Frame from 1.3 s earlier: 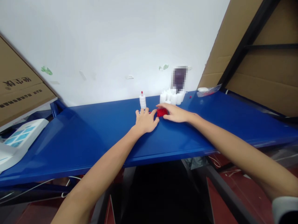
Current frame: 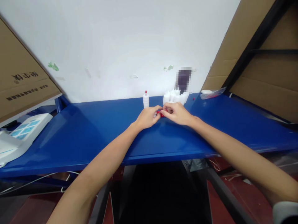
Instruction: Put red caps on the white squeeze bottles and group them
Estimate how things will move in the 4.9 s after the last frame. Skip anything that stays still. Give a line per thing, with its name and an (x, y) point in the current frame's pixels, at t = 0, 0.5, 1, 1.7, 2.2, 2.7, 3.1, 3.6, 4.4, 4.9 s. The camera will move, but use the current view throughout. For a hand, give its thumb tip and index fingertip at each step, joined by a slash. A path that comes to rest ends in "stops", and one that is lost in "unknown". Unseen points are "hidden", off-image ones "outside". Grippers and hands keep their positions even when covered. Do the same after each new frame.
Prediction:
white squeeze bottle: hidden hidden hidden (152, 112) (153, 112) (152, 112) (157, 113) (164, 104) (172, 102) (170, 102)
left hand: (159, 114)/(162, 112) (160, 115)/(162, 114) (155, 111)/(160, 108) (155, 111)/(159, 111) (155, 111)/(159, 111) (154, 111)/(158, 111) (158, 115)/(164, 103) (159, 113)/(161, 103) (154, 107)/(160, 105) (152, 109)/(157, 113)
right hand: (162, 112)/(166, 114) (159, 115)/(162, 116) (166, 106)/(170, 111) (164, 120)/(163, 120) (164, 118)/(162, 116) (163, 119)/(162, 116) (160, 114)/(160, 114) (168, 103)/(168, 106) (174, 98)/(173, 99) (173, 98)/(173, 99)

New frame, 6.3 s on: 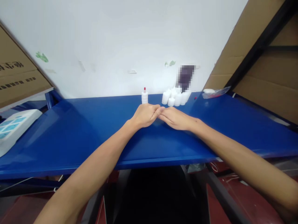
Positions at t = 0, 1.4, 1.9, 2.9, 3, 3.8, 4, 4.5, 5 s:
left hand: (163, 108)/(157, 117) (158, 109)/(155, 118) (158, 112)/(154, 118) (158, 118)/(159, 116) (158, 118)/(159, 116) (158, 117)/(160, 112) (158, 116)/(163, 109) (153, 109)/(159, 103) (156, 107)/(162, 98)
right hand: (157, 117)/(160, 122) (166, 119)/(166, 118) (165, 120)/(165, 118) (164, 118)/(163, 117) (164, 118)/(163, 117) (161, 116)/(163, 116) (159, 115)/(161, 116) (180, 93)/(178, 93) (176, 95)/(174, 93)

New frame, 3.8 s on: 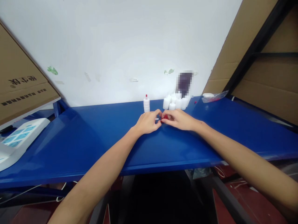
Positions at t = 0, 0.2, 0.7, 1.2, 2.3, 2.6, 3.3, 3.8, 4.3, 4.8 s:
left hand: (160, 121)/(161, 117) (160, 121)/(164, 114) (154, 114)/(160, 108) (157, 112)/(163, 103) (162, 114)/(164, 113) (162, 115)/(167, 109) (157, 115)/(163, 115) (156, 116)/(161, 116) (156, 119)/(160, 118) (159, 121)/(158, 120)
right hand: (163, 121)/(164, 121) (161, 120)/(162, 121) (179, 98)/(178, 98) (176, 100)/(175, 98) (163, 112)/(164, 115) (168, 109)/(171, 112) (163, 114)/(168, 119) (169, 120)/(172, 121) (170, 124)/(172, 125) (170, 124)/(171, 124)

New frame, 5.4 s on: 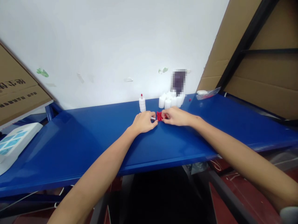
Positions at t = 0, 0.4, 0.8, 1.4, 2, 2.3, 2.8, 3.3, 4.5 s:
white squeeze bottle: (151, 119) (152, 119) (152, 119) (153, 118) (151, 112) (152, 110) (133, 99) hidden hidden
left hand: (157, 121)/(154, 120) (157, 120)/(156, 121) (157, 120)/(156, 121) (158, 120)/(156, 121) (152, 113)/(156, 107) (156, 111)/(154, 99) (145, 105)/(140, 92) (147, 111)/(146, 99) (143, 107)/(144, 104)
right hand: (164, 121)/(165, 121) (165, 121)/(166, 121) (165, 120)/(166, 120) (167, 121)/(165, 119) (161, 117)/(157, 115) (164, 116)/(151, 107) (172, 103)/(166, 91) (171, 106)/(167, 96) (174, 127)/(172, 127)

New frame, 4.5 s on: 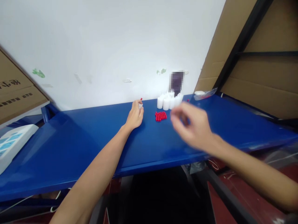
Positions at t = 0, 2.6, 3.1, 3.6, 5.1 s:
white squeeze bottle with red cap: (140, 106) (141, 106) (141, 107) (144, 107) (148, 112)
left hand: (142, 107)/(142, 104) (143, 107)/(143, 105) (144, 108)/(144, 106) (148, 107)/(147, 104) (150, 114)/(153, 112)
right hand: (173, 127)/(171, 127) (198, 197)/(201, 201) unknown

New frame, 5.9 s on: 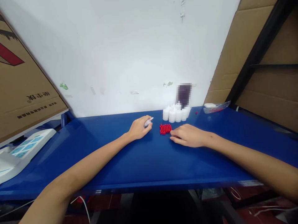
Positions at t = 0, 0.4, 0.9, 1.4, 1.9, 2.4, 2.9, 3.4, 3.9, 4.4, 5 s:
white squeeze bottle with red cap: (147, 123) (147, 124) (148, 123) (147, 125) (147, 123) (148, 125) (148, 125) (154, 128) (157, 132) (157, 131) (154, 129)
left hand: (151, 124)/(152, 121) (151, 125)/(152, 122) (151, 126)/(152, 122) (150, 125)/(151, 122) (151, 125)/(151, 123) (152, 126)/(152, 123) (152, 126)/(152, 123) (156, 131)/(158, 125) (161, 136)/(165, 126) (162, 135)/(163, 127) (160, 130)/(162, 122)
right hand: (172, 138)/(179, 141) (173, 137)/(176, 138) (172, 134)/(173, 136) (171, 135)/(174, 136) (170, 135)/(169, 137) (171, 135)/(170, 136) (169, 134)/(169, 135) (171, 133)/(162, 129) (171, 135)/(160, 132) (172, 132)/(163, 129) (181, 119)/(177, 120)

